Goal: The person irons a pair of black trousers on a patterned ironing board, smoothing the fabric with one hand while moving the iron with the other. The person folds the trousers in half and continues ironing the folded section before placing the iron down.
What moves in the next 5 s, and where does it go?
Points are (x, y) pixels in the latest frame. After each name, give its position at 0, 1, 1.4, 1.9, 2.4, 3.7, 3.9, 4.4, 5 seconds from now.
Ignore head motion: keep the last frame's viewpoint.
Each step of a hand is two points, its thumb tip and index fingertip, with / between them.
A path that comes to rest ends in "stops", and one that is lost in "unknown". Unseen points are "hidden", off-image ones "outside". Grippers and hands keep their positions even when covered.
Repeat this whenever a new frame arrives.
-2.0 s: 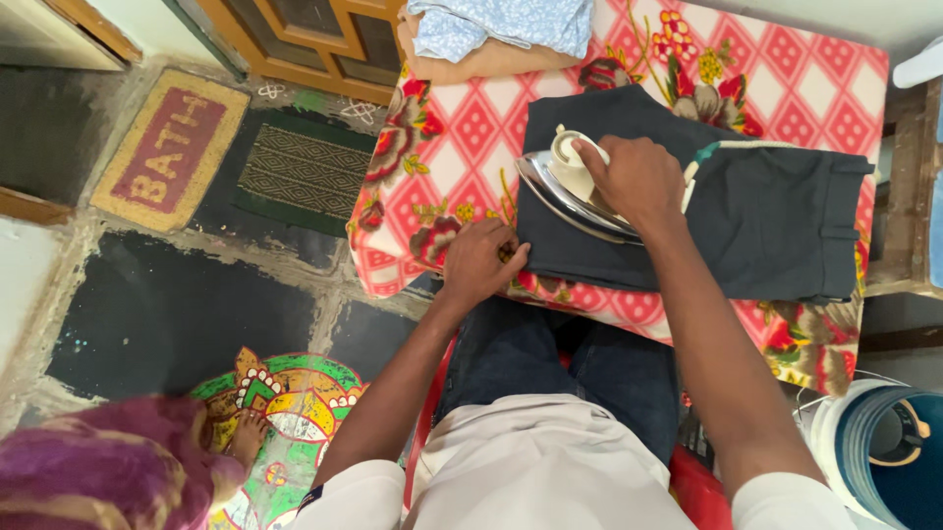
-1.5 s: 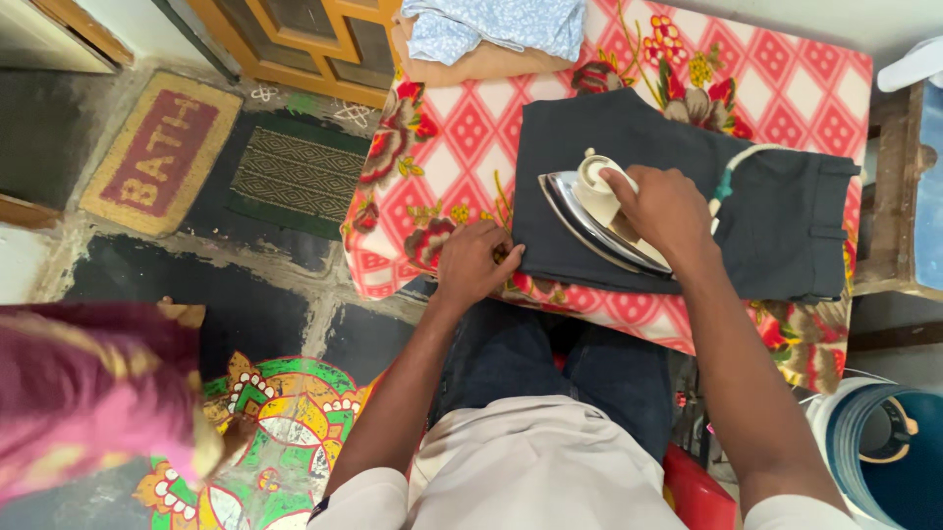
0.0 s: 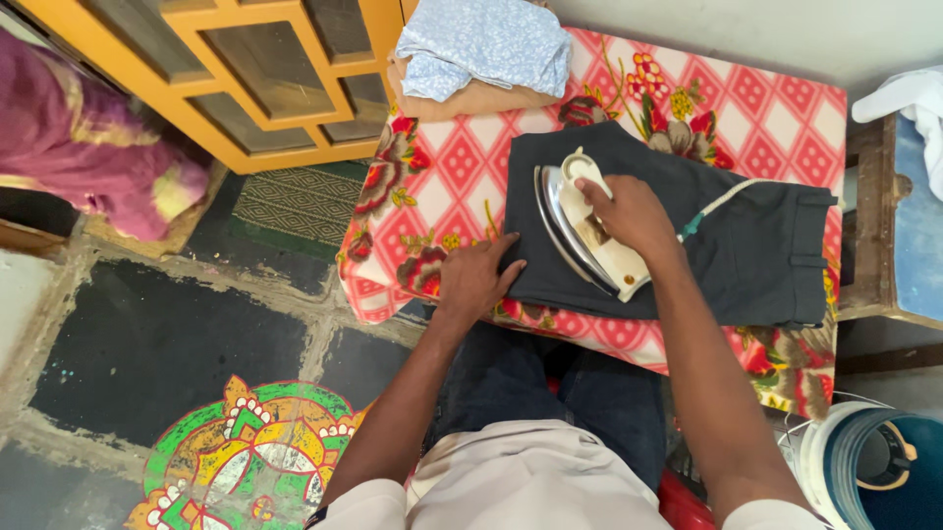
cream and chrome clothes iron: (594, 230) (634, 256) (632, 226) (635, 204) (671, 273) (692, 237) (675, 259) (685, 184) (735, 84)
left hand: (525, 264)/(512, 231) (548, 227)/(542, 204) (558, 223)/(551, 182) (558, 223)/(553, 183) (554, 219)/(553, 180) (552, 221)/(553, 183) (549, 215)/(547, 183) (545, 218)/(539, 183) (540, 223)/(536, 187)
right hand: (581, 181)/(598, 204) (630, 208)/(652, 232) (633, 174)/(638, 200) (635, 158)/(641, 183) (674, 262)/(702, 272) (698, 210)/(713, 217) (672, 233)/(695, 241) (714, 136)/(710, 158) (728, 90)/(732, 92)

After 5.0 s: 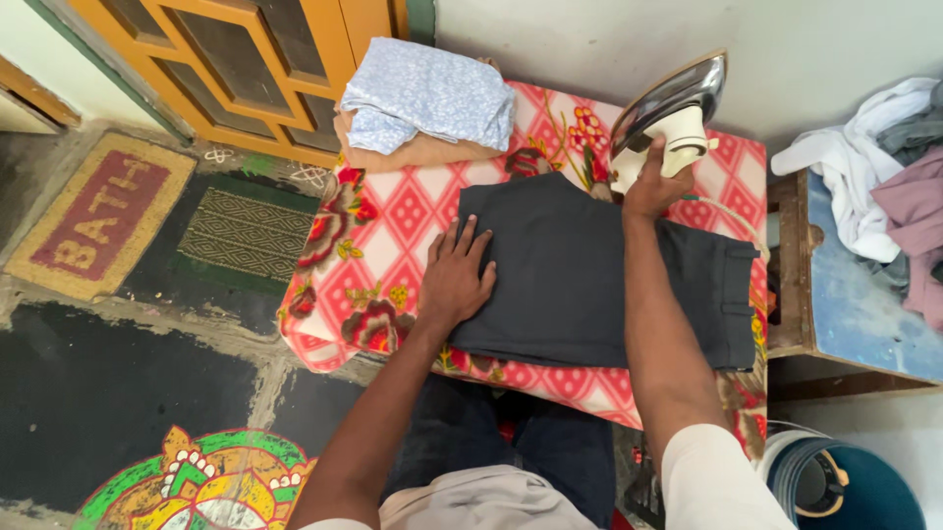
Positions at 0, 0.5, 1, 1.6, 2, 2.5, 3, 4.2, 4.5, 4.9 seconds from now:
cream and chrome clothes iron: (666, 130) (668, 157) (668, 157) (668, 157) (668, 157) (668, 157) (668, 157) (668, 157) (668, 157) (672, 149)
folded black trousers: (597, 277) (597, 277) (613, 295) (614, 300) (607, 297) stops
left hand: (492, 266)/(486, 230) (490, 269)/(482, 236) (473, 332)/(448, 292) (471, 307)/(457, 287) (531, 293)/(527, 273) (531, 294)/(528, 272) (530, 296)/(528, 272) (687, 302)/(691, 266) (688, 310)/(694, 274) (664, 325)/(666, 286)
right hand: (660, 135)/(665, 135) (687, 261)/(726, 236) (731, 323)/(740, 312) (772, 339)/(799, 322) (727, 255)/(728, 263) (740, 252)/(739, 267) (724, 283)/(740, 281) (674, 310)/(709, 260) (702, 290)/(715, 248) (652, 178)/(700, 151)

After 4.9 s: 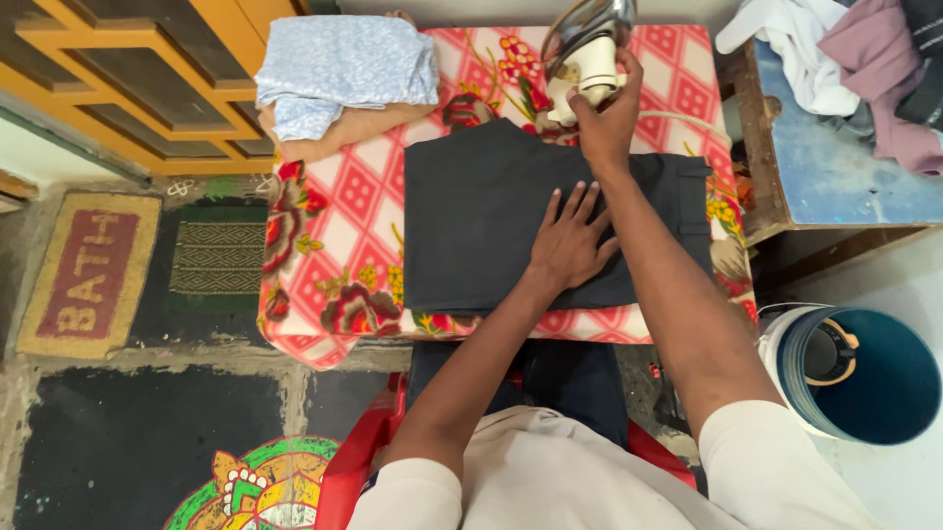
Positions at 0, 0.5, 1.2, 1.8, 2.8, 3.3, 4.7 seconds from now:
cream and chrome clothes iron: (588, 62) (643, 145) (669, 187) (675, 186) (659, 228) (660, 255) (685, 272)
left hand: (618, 241)/(614, 204) (598, 264)/(592, 229) (559, 209)/(549, 174) (528, 203)/(522, 170) (524, 203)/(522, 174) (521, 202)/(520, 176) (501, 247)/(500, 220)
right hand: (573, 97)/(613, 56) (623, 147)/(641, 98) (643, 184)/(669, 142) (648, 174)/(682, 138) (620, 221)/(651, 194) (644, 269)/(659, 235) (655, 243)/(703, 225)

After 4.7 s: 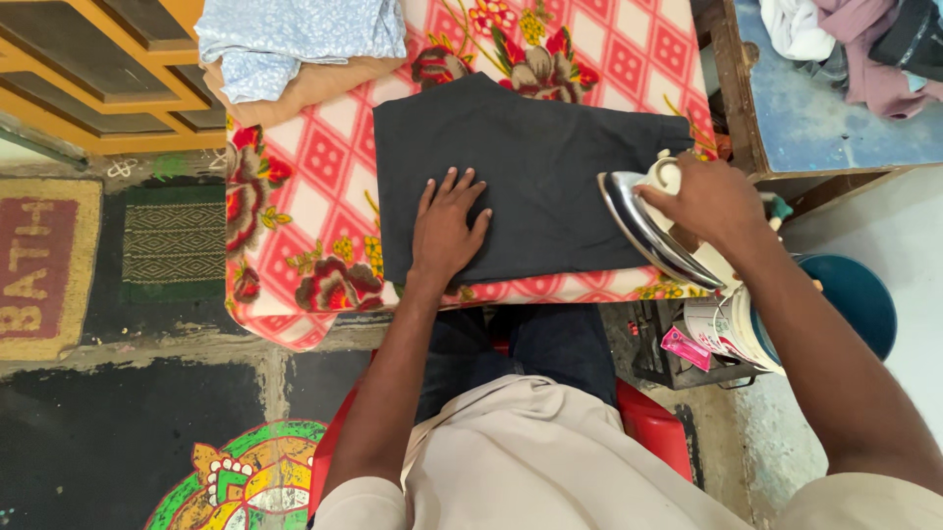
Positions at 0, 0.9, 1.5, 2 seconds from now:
cream and chrome clothes iron: (666, 224) (620, 195) (577, 175) (603, 184)
left hand: (484, 212)/(480, 184) (438, 220)/(425, 188) (438, 220)/(425, 186) (413, 208)/(409, 190)
right hand: (637, 196)/(681, 176) (595, 169)/(617, 113) (553, 155)/(571, 100) (595, 181)/(595, 132)

